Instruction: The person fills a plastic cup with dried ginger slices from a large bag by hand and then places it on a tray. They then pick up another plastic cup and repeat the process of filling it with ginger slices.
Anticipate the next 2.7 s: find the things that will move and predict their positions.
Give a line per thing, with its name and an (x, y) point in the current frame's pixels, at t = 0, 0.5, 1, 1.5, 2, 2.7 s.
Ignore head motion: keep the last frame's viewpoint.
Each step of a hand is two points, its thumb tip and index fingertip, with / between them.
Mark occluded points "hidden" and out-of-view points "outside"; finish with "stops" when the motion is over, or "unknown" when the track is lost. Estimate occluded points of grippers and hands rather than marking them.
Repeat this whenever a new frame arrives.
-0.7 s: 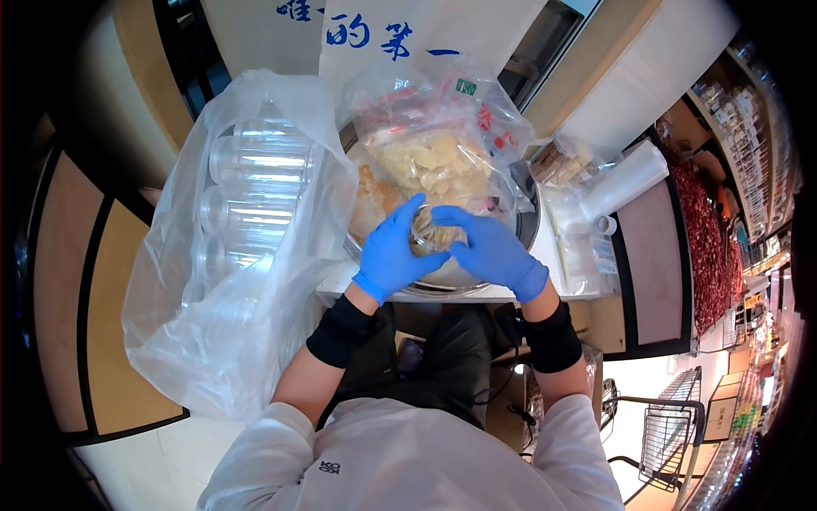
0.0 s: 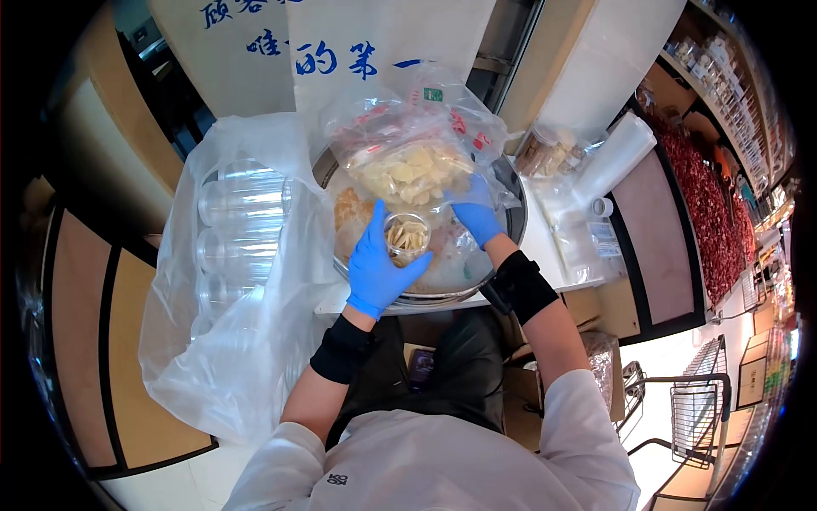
clear plastic cup of ginger slices: (407, 238) (409, 238) (407, 238) (411, 245) (410, 255) (407, 259)
small bunch of dried ginger slices: hidden hidden (484, 223) (468, 215) (418, 238) (425, 223)
left hand: (427, 252)/(379, 200) (426, 253)/(380, 200) (427, 254)/(379, 201) (430, 265)/(388, 201) (427, 273)/(401, 204) (416, 241)/(417, 226)
right hand: (446, 188)/(455, 171) (444, 196)/(458, 168) (472, 222)/(476, 214) (460, 220)/(459, 204) (420, 242)/(415, 231) (440, 224)/(431, 215)

